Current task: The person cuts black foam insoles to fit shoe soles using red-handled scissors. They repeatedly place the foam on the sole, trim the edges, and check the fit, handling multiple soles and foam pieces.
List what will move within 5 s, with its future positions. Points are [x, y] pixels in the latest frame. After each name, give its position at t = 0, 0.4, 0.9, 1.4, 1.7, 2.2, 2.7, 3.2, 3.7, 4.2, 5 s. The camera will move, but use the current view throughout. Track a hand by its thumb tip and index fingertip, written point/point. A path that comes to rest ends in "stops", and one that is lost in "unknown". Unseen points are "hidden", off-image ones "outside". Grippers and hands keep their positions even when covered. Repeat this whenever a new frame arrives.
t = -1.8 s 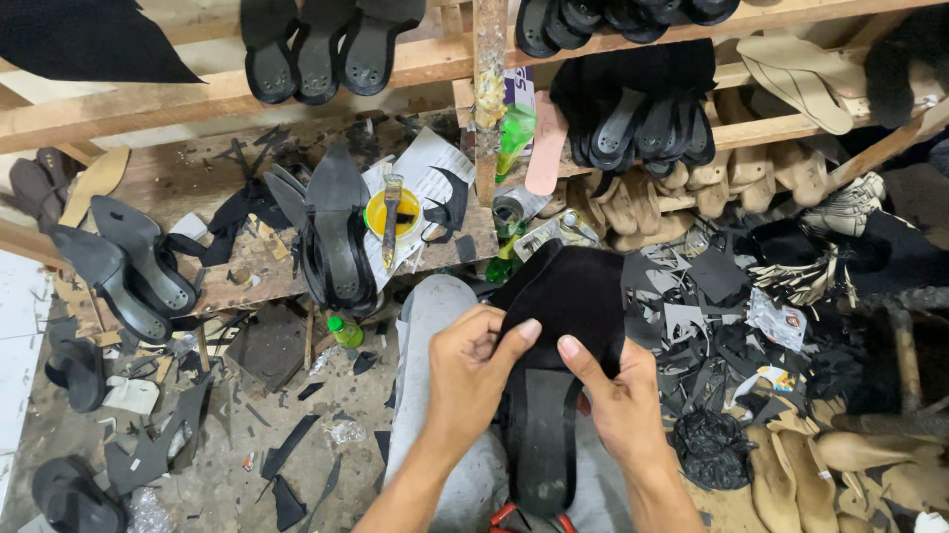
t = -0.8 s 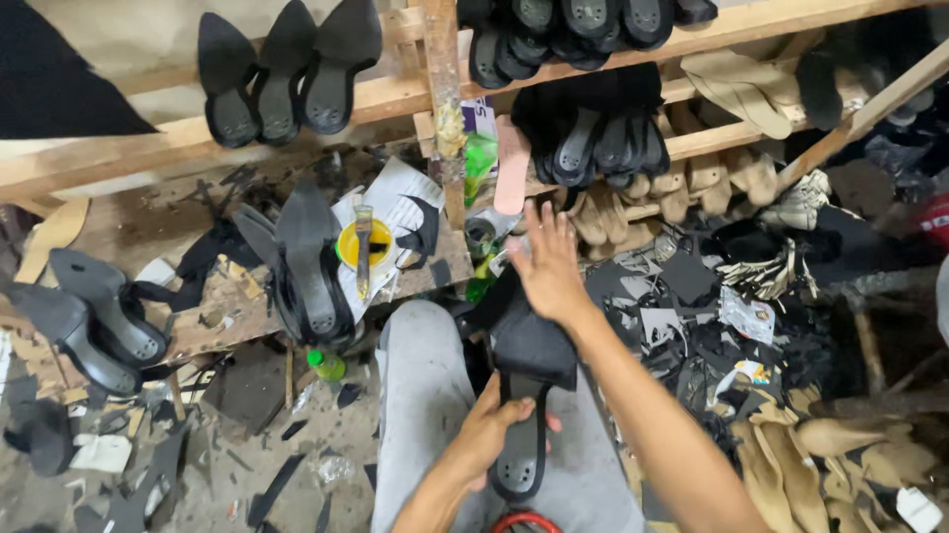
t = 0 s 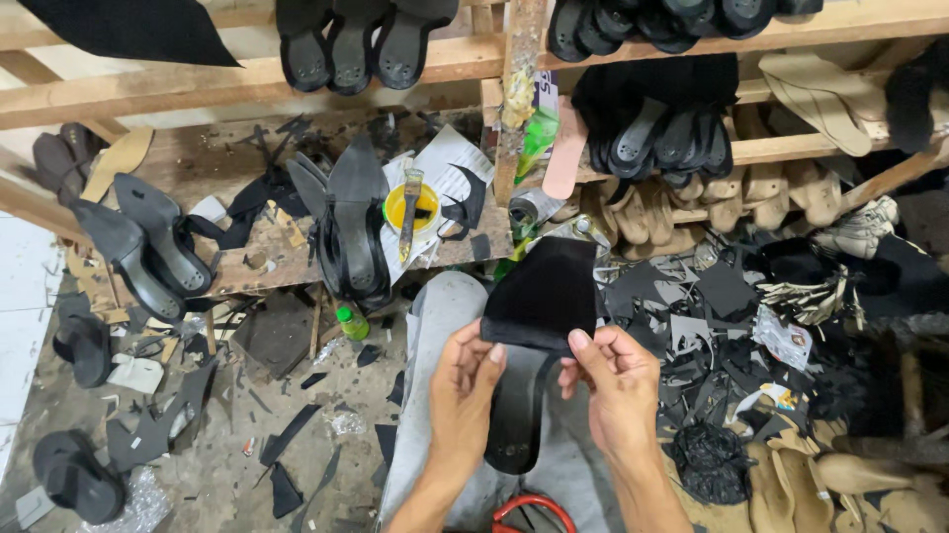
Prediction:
black shoe sole with black toe covering: [529, 355] [533, 370] [498, 326] [394, 266] [405, 278] [555, 317] [830, 422] outside outside [899, 501] [826, 442]
left hand: [497, 356]/[493, 330] [483, 339]/[491, 349] [484, 330]/[488, 309] [397, 270]/[387, 240] [399, 280]/[380, 240] [470, 312]/[532, 320] [825, 471]/[841, 460] outside outside outside [850, 507]/[849, 465]
right hand: [579, 339]/[583, 351] [572, 342]/[576, 340] [562, 359]/[559, 344] [536, 493]/[539, 494] [537, 479]/[538, 476] [556, 420]/[554, 401] [876, 490]/[908, 462] outside outside outside outside

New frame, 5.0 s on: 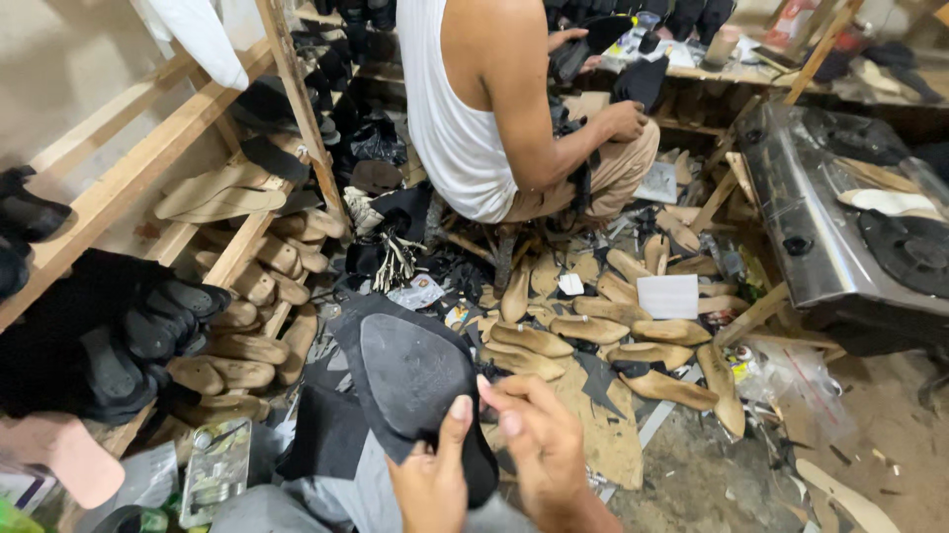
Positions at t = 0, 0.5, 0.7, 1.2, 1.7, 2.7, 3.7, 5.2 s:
black shoe sole with black toe covering: [420, 392] [464, 395] [452, 400] [427, 395] [415, 414] [287, 508] outside outside
left hand: [461, 404]/[442, 381] [488, 414]/[461, 362] [476, 429]/[456, 384] [440, 422]/[423, 384] [421, 408]/[431, 392] [301, 503]/[316, 486] outside outside
right hand: [505, 410]/[483, 385] [532, 335]/[513, 308] [498, 295]/[500, 239] [489, 387]/[466, 353] [462, 377]/[437, 402] [308, 478]/[300, 485] outside/[185, 522] outside

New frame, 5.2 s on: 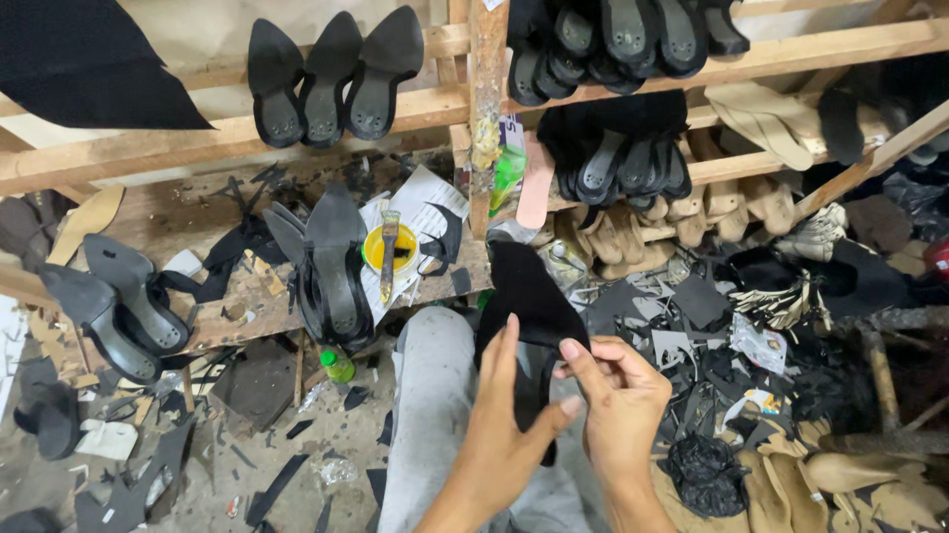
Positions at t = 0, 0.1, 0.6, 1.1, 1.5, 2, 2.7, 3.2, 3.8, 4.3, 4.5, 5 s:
black shoe sole with black toe covering: [531, 343] [521, 337] [513, 330] [518, 339] [506, 341] [489, 340] [479, 350] [499, 346] [484, 351] [477, 370] [428, 342] [430, 376]
red-handled scissors: hidden hidden outside outside outside hidden hidden hidden hidden hidden hidden [594, 426]
left hand: [565, 402]/[506, 321] [552, 394]/[506, 317] [535, 388]/[534, 342] [496, 370]/[502, 384] [502, 362]/[511, 337] [463, 328]/[485, 301] [431, 297]/[508, 314] [446, 291]/[453, 287] [430, 292]/[432, 274] [444, 316]/[449, 282] [434, 327]/[437, 304] [439, 348]/[440, 318]
right hand: [568, 351]/[574, 350] [559, 354]/[561, 353] [537, 352]/[565, 310] [518, 366]/[523, 315] [534, 352]/[513, 334] [517, 382]/[489, 392] [494, 434]/[508, 434] [516, 420]/[535, 429] [511, 425]/[527, 431] [522, 452]/[502, 467] [540, 499]/[540, 511] [586, 469]/[578, 485]

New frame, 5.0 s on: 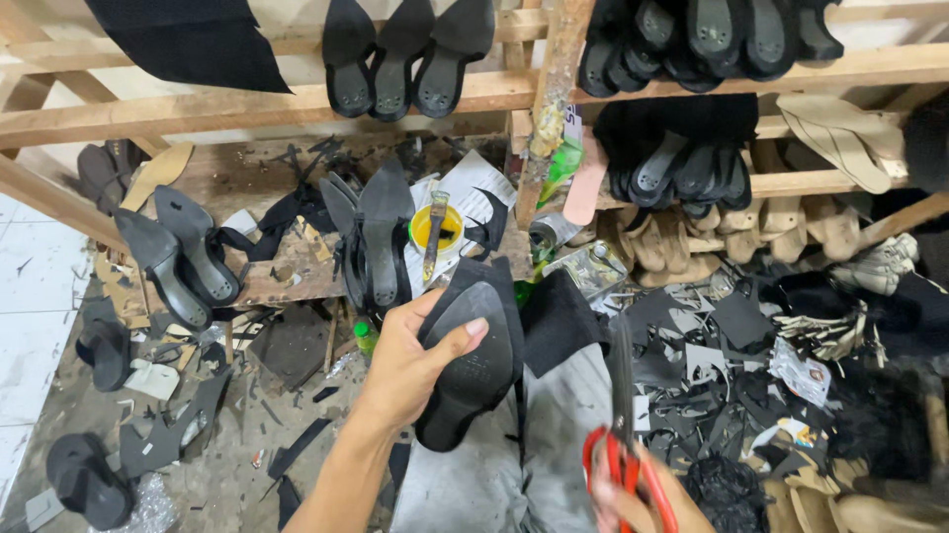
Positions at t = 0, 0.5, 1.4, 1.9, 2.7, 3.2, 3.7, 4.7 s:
black shoe sole with black toe covering: [469, 355] [479, 369] [481, 395] [500, 397] [461, 383] [463, 366] [473, 330] [476, 321]
red-handled scissors: [621, 429] [554, 436] [566, 424] [585, 422] [590, 453] [581, 449] [573, 449] [572, 437]
left hand: [481, 329]/[484, 300] [500, 343]/[501, 313] [520, 374]/[520, 357] [537, 393]/[541, 374] [504, 392]/[515, 391] [508, 388]/[499, 354] [506, 350]/[495, 330] [518, 364]/[510, 335]
right hand: [608, 471]/[597, 485] [564, 466]/[523, 430] [591, 455]/[541, 461] [591, 453]/[553, 429] [599, 473]/[587, 498] [606, 463]/[575, 502] [600, 481]/[545, 469] [579, 469]/[554, 475]

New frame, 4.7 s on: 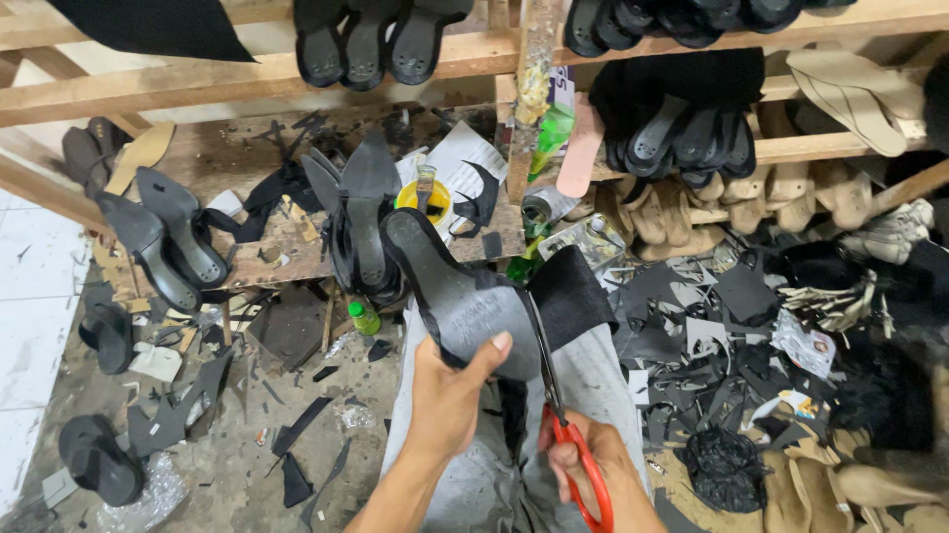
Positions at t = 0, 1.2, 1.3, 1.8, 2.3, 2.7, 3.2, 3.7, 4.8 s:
black shoe sole with black toe covering: [460, 299] [464, 310] [462, 306] [491, 391] [537, 373] [540, 363] [558, 339] [553, 336] [557, 356]
red-handled scissors: [559, 415] [555, 407] [559, 405] [549, 450] [532, 517] stops
left hand: [504, 342]/[496, 312] [498, 358]/[495, 330] [492, 352]/[492, 327] [458, 340]/[479, 318] [489, 353]/[499, 344] [502, 374]/[504, 355] [560, 357]/[570, 351] [563, 347]/[562, 347] [553, 364]/[567, 354]
right hand: [567, 447]/[545, 451] [546, 435]/[552, 437] [551, 432]/[553, 445] [542, 505]/[529, 486] [540, 399]/[526, 392] [544, 389]/[530, 384] [590, 344]/[591, 334] [570, 329]/[573, 324] [597, 318]/[591, 315]

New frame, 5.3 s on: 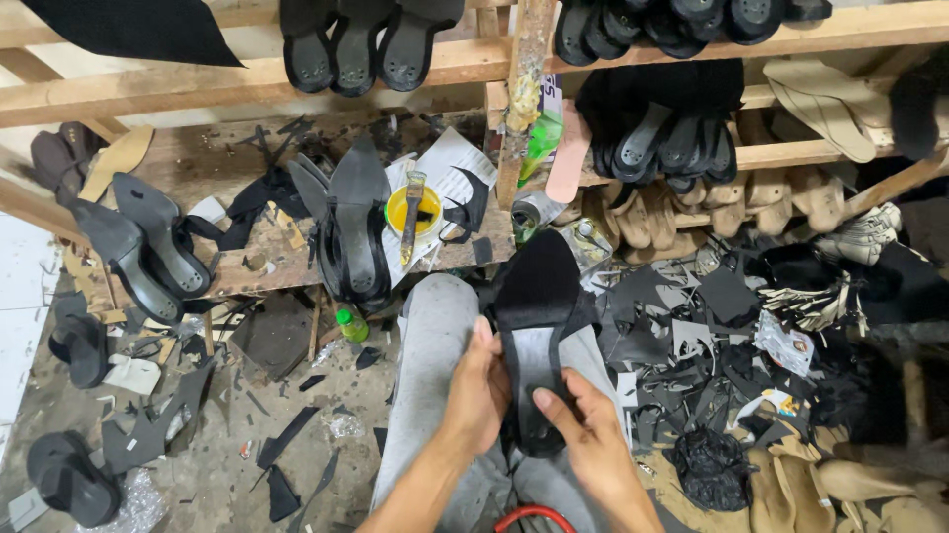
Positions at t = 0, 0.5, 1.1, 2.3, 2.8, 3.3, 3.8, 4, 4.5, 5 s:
black shoe sole with black toe covering: [534, 341] [536, 363] [578, 429] [550, 454] [532, 403] [491, 331] [409, 304] [372, 297] [294, 266] [285, 240]
left hand: [481, 325]/[535, 330] [499, 298]/[503, 299] [542, 352]/[542, 364] [550, 362]/[546, 374] [504, 332]/[503, 310] [483, 374]/[490, 361] [414, 360]/[400, 324] [385, 350]/[373, 322] [306, 302]/[288, 280] [352, 297]/[323, 266]
right hand: [536, 397]/[540, 392] [543, 419]/[549, 389] [600, 360]/[600, 361] [588, 360]/[571, 374] [546, 368]/[550, 356] [517, 317]/[516, 289] [500, 299]/[496, 289] [473, 306]/[469, 297] [468, 305]/[465, 296] [513, 297]/[511, 289]

